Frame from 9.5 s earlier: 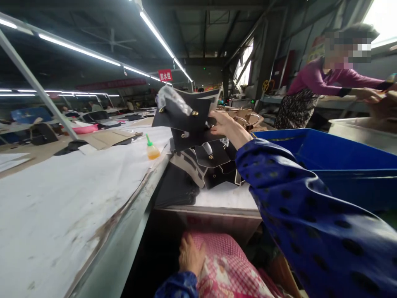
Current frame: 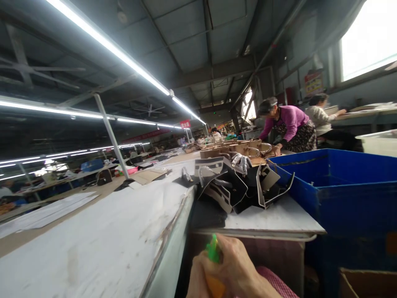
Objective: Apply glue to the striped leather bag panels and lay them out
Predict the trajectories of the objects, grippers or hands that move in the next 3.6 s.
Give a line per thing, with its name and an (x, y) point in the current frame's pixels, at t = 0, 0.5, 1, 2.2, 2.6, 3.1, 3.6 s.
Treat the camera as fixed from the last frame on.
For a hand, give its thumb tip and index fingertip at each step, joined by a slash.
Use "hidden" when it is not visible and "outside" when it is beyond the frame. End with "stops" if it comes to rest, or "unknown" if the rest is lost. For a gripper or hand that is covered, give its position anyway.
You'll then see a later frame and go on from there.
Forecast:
squeeze bottle of yellow glue: (215, 280) hidden hidden (131, 264) (133, 268) stops
green nozzle cap: (213, 248) (207, 268) (191, 207) hidden hidden hidden hidden
right hand: (211, 257)/(220, 256) (210, 291)/(205, 286) (190, 208)/(188, 203) unknown

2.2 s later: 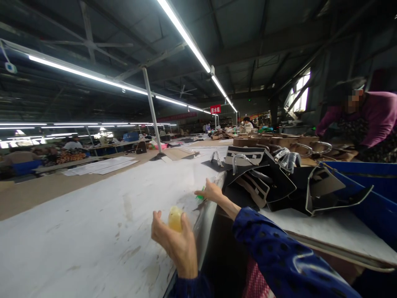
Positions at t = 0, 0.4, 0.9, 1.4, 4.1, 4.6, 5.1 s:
left hand: (184, 214)/(157, 212) (200, 205)/(196, 196) (198, 197)/(195, 193) (202, 194)/(198, 187) unknown

